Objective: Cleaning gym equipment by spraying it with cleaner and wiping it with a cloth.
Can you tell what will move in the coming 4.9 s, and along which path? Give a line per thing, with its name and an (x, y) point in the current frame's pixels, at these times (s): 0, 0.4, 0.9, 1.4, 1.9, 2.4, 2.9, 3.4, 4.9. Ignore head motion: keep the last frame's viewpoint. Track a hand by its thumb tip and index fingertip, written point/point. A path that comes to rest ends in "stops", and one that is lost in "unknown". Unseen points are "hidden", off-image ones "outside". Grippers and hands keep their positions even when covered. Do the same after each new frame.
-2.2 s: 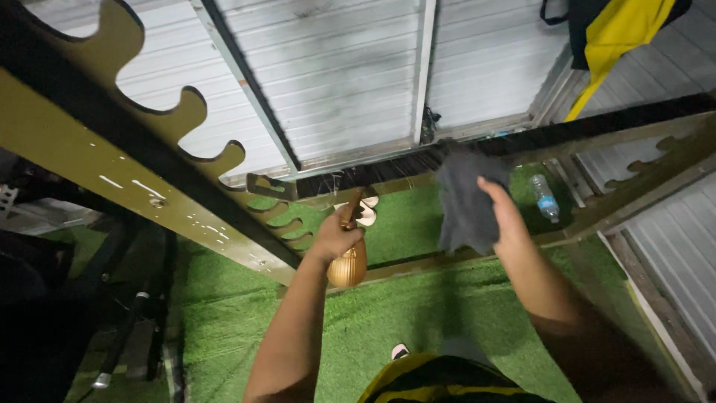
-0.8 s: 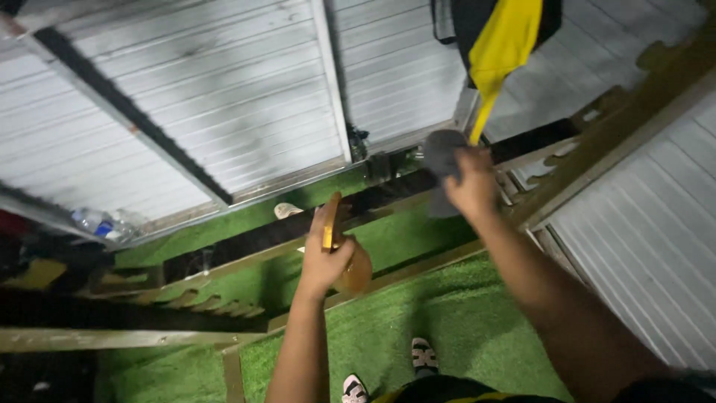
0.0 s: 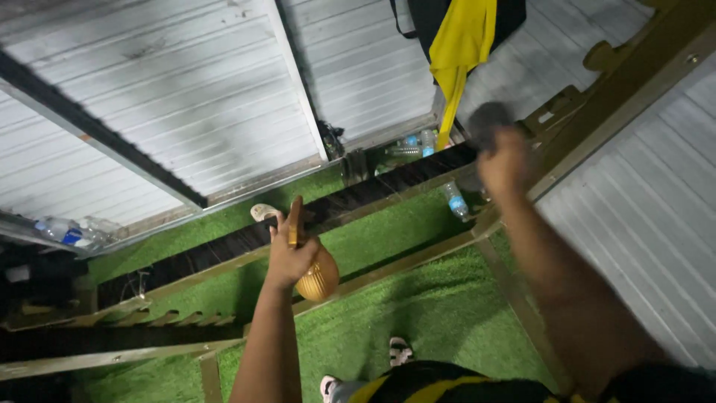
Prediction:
orange spray bottle: (312, 266) (312, 255) (308, 259) (284, 287) (240, 358) (195, 392) outside (184, 397) (358, 284)
grey cleaning cloth: (488, 129) (427, 164) (482, 137) (360, 184) (189, 262) (214, 273) (163, 300) (227, 274) (400, 199)
left hand: (316, 241)/(300, 198) (315, 236)/(296, 195) (312, 239)/(294, 195) (279, 272)/(255, 246) (234, 337)/(211, 315) (190, 366)/(165, 341) (154, 382)/(130, 359) (181, 370)/(160, 342) (367, 268)/(357, 230)
right hand: (486, 152)/(494, 129) (456, 173)/(445, 151) (498, 138)/(506, 124) (378, 204)/(356, 184) (223, 284)/(167, 270) (222, 306)/(199, 305) (168, 347)/(147, 348) (263, 295)/(252, 293) (389, 211)/(384, 214)

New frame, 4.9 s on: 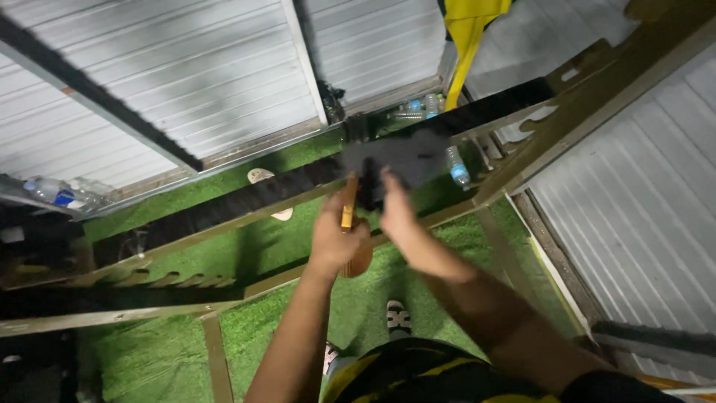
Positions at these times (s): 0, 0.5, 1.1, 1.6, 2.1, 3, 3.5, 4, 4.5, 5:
orange spray bottle: (355, 240) (347, 229) (354, 218) (351, 217) (337, 229) (354, 226) (357, 217) (251, 285) (180, 355) (140, 347)
grey cleaning cloth: (397, 160) (471, 147) (397, 184) (508, 141) (393, 185) (438, 158) (383, 184) (386, 188) (223, 259) (213, 277)
left hand: (363, 224)/(354, 186) (355, 223)/(342, 186) (368, 217)/(358, 165) (362, 223)/(356, 179) (352, 214)/(346, 165) (369, 226)/(365, 170) (373, 213)/(368, 171) (247, 268)/(223, 236) (174, 339)/(151, 307) (141, 332)/(129, 299)
right hand: (385, 172)/(380, 175) (487, 124)/(474, 124) (403, 164)/(393, 162) (494, 116)/(471, 103) (409, 168)/(398, 177) (478, 149)/(453, 121) (387, 174)/(369, 165) (408, 164)/(391, 153) (244, 216)/(221, 217) (226, 246)/(204, 252)

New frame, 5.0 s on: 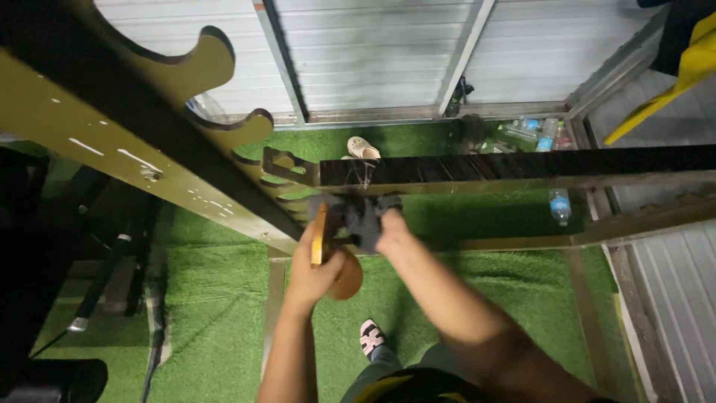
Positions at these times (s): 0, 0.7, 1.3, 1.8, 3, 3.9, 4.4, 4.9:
orange spray bottle: (338, 265) (363, 232) (350, 242) (414, 247) (467, 220) (466, 222) (398, 243) (356, 349)
grey cleaning cloth: (360, 218) (350, 158) (412, 174) (526, 149) (597, 168) (509, 174) (543, 208) (434, 254)
left hand: (340, 251)/(332, 218) (367, 248)/(359, 214) (360, 254)/(345, 213) (425, 253)/(416, 207) (470, 231)/(472, 190) (469, 232)/(471, 192) (408, 252)/(394, 213) (363, 330)/(341, 299)
right hand: (376, 192)/(359, 192) (354, 153)/(348, 152) (406, 167)/(409, 162) (524, 143)/(532, 122) (591, 199)/(598, 195) (538, 170)/(516, 163) (578, 224)/(546, 199) (461, 243)/(450, 234)

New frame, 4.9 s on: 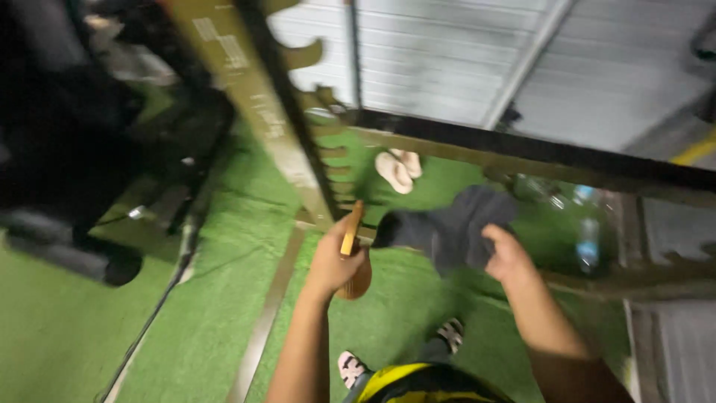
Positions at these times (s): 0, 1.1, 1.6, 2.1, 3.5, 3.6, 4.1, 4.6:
orange spray bottle: (352, 263) (132, 319) (45, 276) outside outside outside outside outside
grey cleaning cloth: (456, 228) (223, 214) (52, 157) outside outside outside (7, 89) outside
left hand: (365, 250)/(357, 215) (138, 301)/(108, 272) (44, 261)/(5, 234) outside outside outside outside outside
right hand: (488, 226)/(479, 216) (208, 176)/(209, 166) (56, 125)/(45, 117) outside outside outside outside (6, 175)/outside

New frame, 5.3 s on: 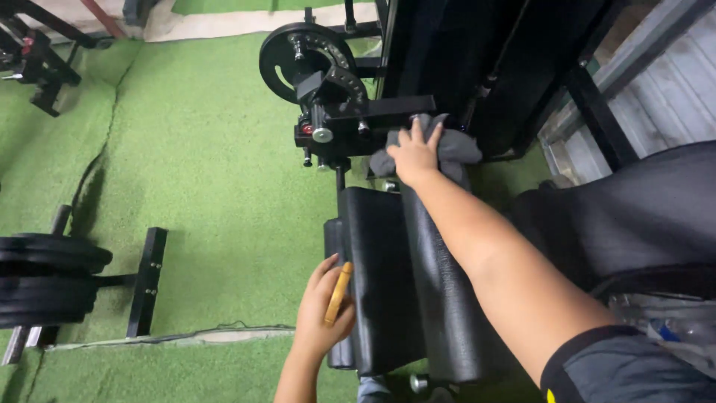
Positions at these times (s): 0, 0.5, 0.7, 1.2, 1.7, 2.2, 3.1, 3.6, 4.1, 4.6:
orange spray bottle: (339, 300) (334, 263) (333, 262) (323, 266) (354, 263) (372, 290) (360, 348) (342, 342) (319, 298) (307, 258)
grey cleaning cloth: (439, 150) (442, 244) (446, 288) (442, 119) (487, 220) (498, 370) (579, 327) (443, 248) (451, 172) (441, 149)
left hand: (347, 301)/(345, 266) (343, 260)/(346, 229) (343, 260)/(347, 230) (331, 268)/(338, 237) (362, 266)/(371, 237) (381, 292)/(392, 261) (370, 346)/(378, 313) (352, 342)/(353, 306) (330, 298)/(331, 265) (316, 259)/(324, 230)
right hand: (399, 162)/(392, 155) (407, 301)/(410, 293) (428, 336)/(414, 310) (444, 143)/(450, 123) (483, 222)/(460, 236) (486, 304)/(461, 307) (600, 340)/(559, 304) (420, 293)/(414, 248) (429, 201)/(426, 157) (427, 185)/(427, 162)

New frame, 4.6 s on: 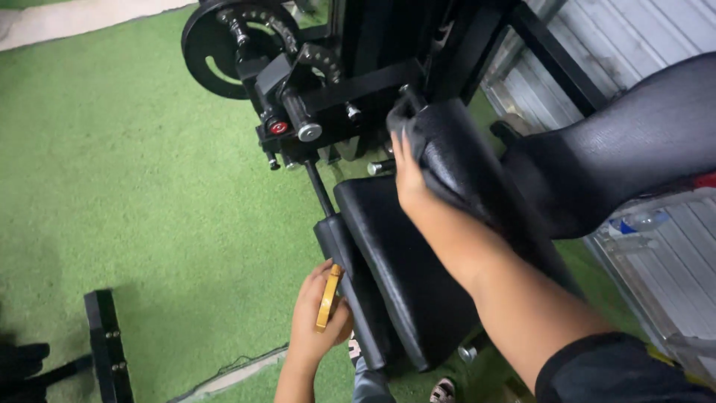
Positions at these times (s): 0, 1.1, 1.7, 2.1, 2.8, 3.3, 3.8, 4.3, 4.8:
orange spray bottle: (331, 307) (384, 311) (432, 325) (472, 325) (476, 341) (472, 339) (463, 331) stops
grey cleaning cloth: (409, 132) (478, 251) (520, 321) (556, 332) (544, 303) (518, 284) (424, 180) (460, 195) (537, 312)
left hand: (341, 304)/(337, 269) (397, 302)/(405, 271) (444, 314)/(450, 282) (487, 314)/(490, 277) (488, 323)/(481, 287) (486, 318)/(479, 281) (474, 321)/(469, 289) (472, 327)/(463, 289) (473, 324)/(470, 288)
right hand: (408, 174)/(399, 150) (454, 289)/(450, 235) (525, 282)/(534, 272) (533, 322)/(524, 292) (550, 319)/(541, 302) (498, 274)/(494, 224) (422, 206)/(407, 173) (431, 149)/(423, 172) (505, 240)/(482, 255)

